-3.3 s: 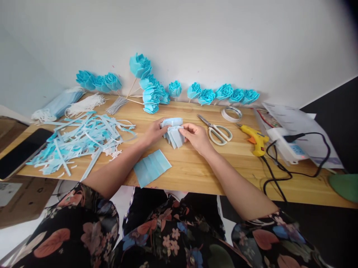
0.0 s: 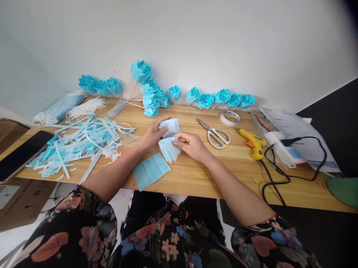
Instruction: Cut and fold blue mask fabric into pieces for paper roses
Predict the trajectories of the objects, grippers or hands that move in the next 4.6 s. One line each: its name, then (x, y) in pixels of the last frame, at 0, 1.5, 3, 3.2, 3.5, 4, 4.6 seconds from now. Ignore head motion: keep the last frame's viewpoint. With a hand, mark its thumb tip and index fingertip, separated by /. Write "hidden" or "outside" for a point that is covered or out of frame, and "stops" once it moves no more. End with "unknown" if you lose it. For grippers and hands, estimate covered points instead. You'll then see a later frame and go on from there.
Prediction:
right hand: (173, 143)/(172, 141) (177, 133)/(179, 130) (179, 134)/(182, 133) (174, 141)/(175, 139) (177, 135)/(178, 134) (179, 133)/(179, 126) (179, 133)/(180, 132)

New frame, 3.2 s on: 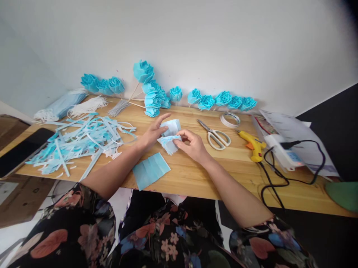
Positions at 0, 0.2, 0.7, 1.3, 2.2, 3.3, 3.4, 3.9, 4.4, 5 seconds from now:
right hand: (175, 141)/(176, 140) (178, 135)/(179, 135) (180, 134)/(180, 126) (180, 133)/(181, 133) (173, 145)/(175, 143) (178, 133)/(180, 132) (177, 134)/(181, 123) (177, 137)/(177, 124) (176, 140)/(175, 129) (175, 141)/(173, 132)

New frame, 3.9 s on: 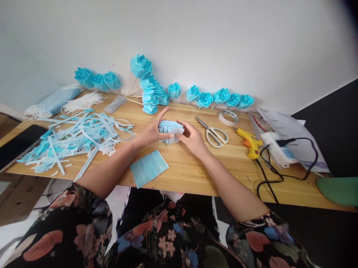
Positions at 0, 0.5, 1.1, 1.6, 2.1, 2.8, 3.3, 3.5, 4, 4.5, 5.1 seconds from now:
left hand: (175, 137)/(170, 107) (166, 142)/(171, 116) (165, 132)/(169, 127) (170, 135)/(166, 134) (168, 134)/(164, 133) (169, 131)/(171, 125) (166, 129)/(169, 129) (165, 128)/(166, 129) (164, 131)/(170, 127) (166, 129)/(166, 118) (169, 127)/(162, 128)
right hand: (175, 135)/(175, 121) (174, 137)/(173, 127) (173, 138)/(172, 130) (172, 140)/(170, 133) (171, 139)/(170, 133) (175, 137)/(172, 130) (175, 138)/(172, 133) (176, 137)/(173, 134) (176, 137)/(174, 135) (174, 136)/(172, 129) (182, 128)/(182, 129)

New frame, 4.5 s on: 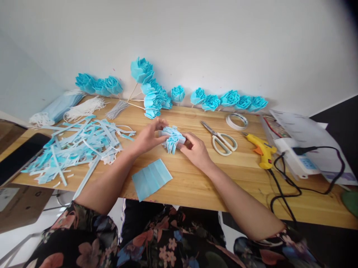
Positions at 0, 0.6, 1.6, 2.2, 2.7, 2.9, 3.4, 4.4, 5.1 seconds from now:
stack of folded blue mask pieces: (173, 139) (174, 138) (175, 141) (180, 137) (176, 138) (175, 137) (179, 136) stops
left hand: (169, 137)/(169, 126) (172, 135)/(165, 135) (183, 141)/(180, 142) (185, 142)/(186, 146) (172, 127)/(176, 135) (173, 130)/(172, 135) (178, 133)/(184, 135) (179, 135)/(185, 138) (178, 135)/(182, 137)
right hand: (177, 144)/(176, 137) (186, 136)/(186, 137) (179, 143)/(176, 145) (183, 140)/(182, 134) (183, 144)/(180, 144) (181, 145)/(180, 144) (187, 138)/(184, 134) (187, 139)/(187, 139) (188, 138)/(188, 125)

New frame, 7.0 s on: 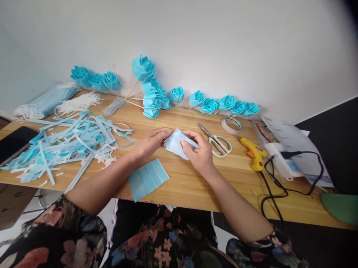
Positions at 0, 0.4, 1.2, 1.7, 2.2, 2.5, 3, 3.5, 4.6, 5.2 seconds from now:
stack of folded blue mask pieces: (180, 144) (177, 146) (177, 136) (184, 142) (193, 149) stops
single blue mask fabric rectangle: (148, 179) (148, 179) (148, 179) (148, 179) (148, 179) (148, 179) (155, 186) (166, 186) (175, 134) (181, 137)
left hand: (174, 132)/(174, 140) (177, 143)/(179, 140) (173, 144)/(172, 115) (179, 146)/(174, 121) (171, 141)/(174, 135) (168, 131)/(171, 126) (159, 215)/(174, 182) (160, 186)/(179, 178) (180, 126)/(179, 126) (185, 137)/(183, 136)
right hand: (182, 142)/(182, 134) (178, 146)/(177, 127) (177, 144)/(179, 129) (184, 138)/(182, 138) (190, 137)/(188, 133) (166, 161)/(163, 162) (166, 205)/(160, 187) (173, 191)/(173, 194) (179, 148)/(170, 150) (188, 132)/(184, 133)

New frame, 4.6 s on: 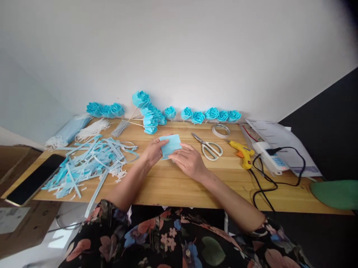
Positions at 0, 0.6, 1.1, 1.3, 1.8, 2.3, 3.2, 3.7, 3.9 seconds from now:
single blue mask fabric rectangle: (171, 146) (176, 148) (178, 148) (177, 145) (178, 147) (179, 149) (178, 144) (171, 142) (165, 136)
left hand: (173, 140)/(173, 140) (178, 148)/(177, 147) (179, 144)/(176, 148) (175, 141)/(172, 147) (178, 143)/(175, 144) (179, 144)/(177, 145) (175, 142)/(173, 143) (175, 141)/(173, 142) (166, 135)/(165, 134)
right hand: (174, 157)/(168, 159) (180, 144)/(177, 144) (182, 144)/(180, 138) (184, 143)/(182, 135) (184, 142)/(186, 147) (182, 143)/(185, 149) (184, 145)/(184, 146) (190, 138)/(187, 139) (203, 143)/(202, 141)

